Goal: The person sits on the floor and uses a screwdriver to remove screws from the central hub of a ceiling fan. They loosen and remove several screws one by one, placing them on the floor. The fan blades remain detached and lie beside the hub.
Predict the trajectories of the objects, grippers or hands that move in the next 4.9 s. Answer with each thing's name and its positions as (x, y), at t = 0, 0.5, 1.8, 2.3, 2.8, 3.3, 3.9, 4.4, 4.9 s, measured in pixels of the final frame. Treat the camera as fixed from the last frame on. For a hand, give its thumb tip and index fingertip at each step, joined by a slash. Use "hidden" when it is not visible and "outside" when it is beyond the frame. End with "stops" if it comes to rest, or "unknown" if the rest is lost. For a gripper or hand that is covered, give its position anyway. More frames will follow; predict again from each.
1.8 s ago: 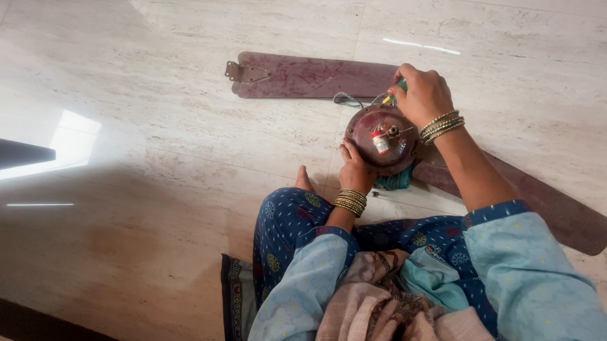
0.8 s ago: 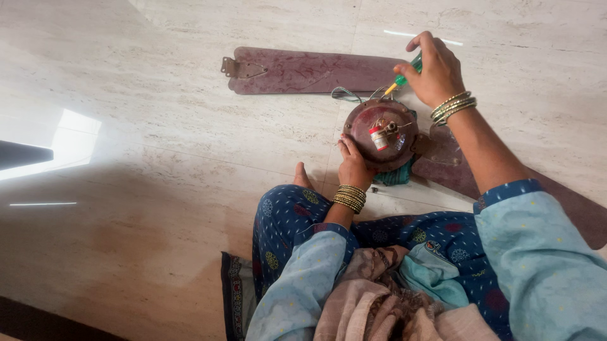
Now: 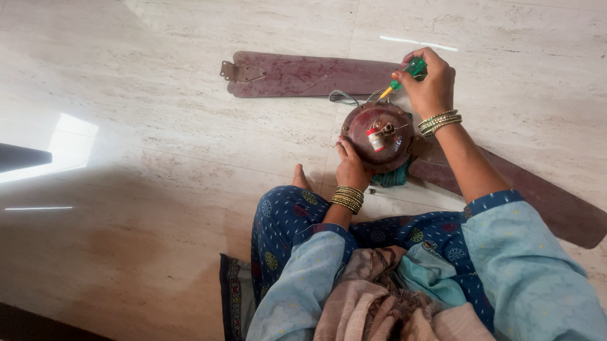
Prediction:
green-handled screwdriver: (398, 81) (388, 80) (389, 82) (394, 82) (388, 81) (385, 86) (385, 82) (384, 81) (457, 74)
left hand: (374, 172)/(340, 139) (374, 172)/(340, 138) (370, 172)/(340, 140) (371, 172)/(340, 140) (370, 172)/(338, 139) (370, 172)/(338, 139) (370, 172)/(337, 140) (370, 172)/(337, 139) (353, 148)/(339, 134)
right hand: (395, 70)/(405, 58) (387, 75)/(392, 58) (387, 69)/(395, 54) (397, 65)/(397, 50) (387, 69)/(389, 56) (384, 70)/(388, 55) (383, 66)/(386, 53) (382, 70)/(391, 55) (499, 55)/(509, 39)

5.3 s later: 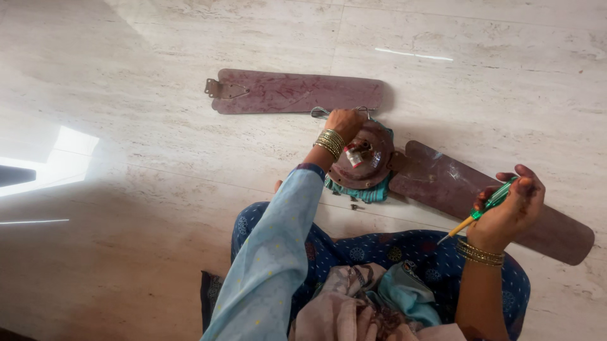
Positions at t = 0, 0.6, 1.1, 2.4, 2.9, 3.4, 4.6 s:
green-handled screwdriver: (477, 214) (479, 216) (479, 218) (474, 217) (472, 217) (470, 217) (451, 200)
left hand: (357, 121)/(356, 123) (361, 113)/(348, 116) (357, 124)/(358, 114) (360, 108)/(346, 118) (357, 118)/(349, 119) (361, 119)/(356, 113) (329, 181)/(329, 183)
right hand: (526, 178)/(517, 172) (528, 182)/(516, 178) (527, 181)/(513, 180) (517, 181)/(504, 178) (514, 179)/(500, 177) (511, 181)/(498, 177) (496, 194)/(491, 194)

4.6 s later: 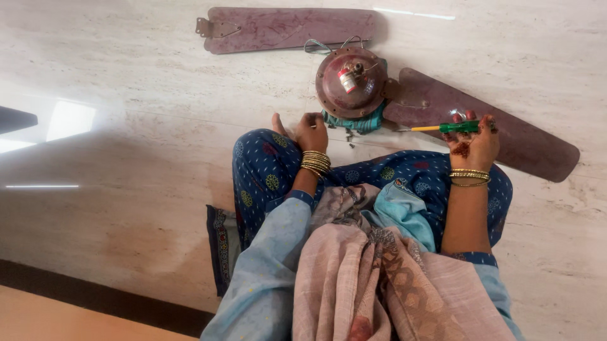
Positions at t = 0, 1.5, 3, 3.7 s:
green-handled screwdriver: (444, 128) (446, 124) (461, 102) (443, 83)
left hand: (323, 117)/(324, 119) (379, 157)/(351, 141) (337, 128)/(328, 124) (341, 105)/(316, 97)
right hand: (490, 116)/(484, 117) (489, 115)/(483, 120) (461, 58)/(466, 56) (430, 89)/(435, 78)

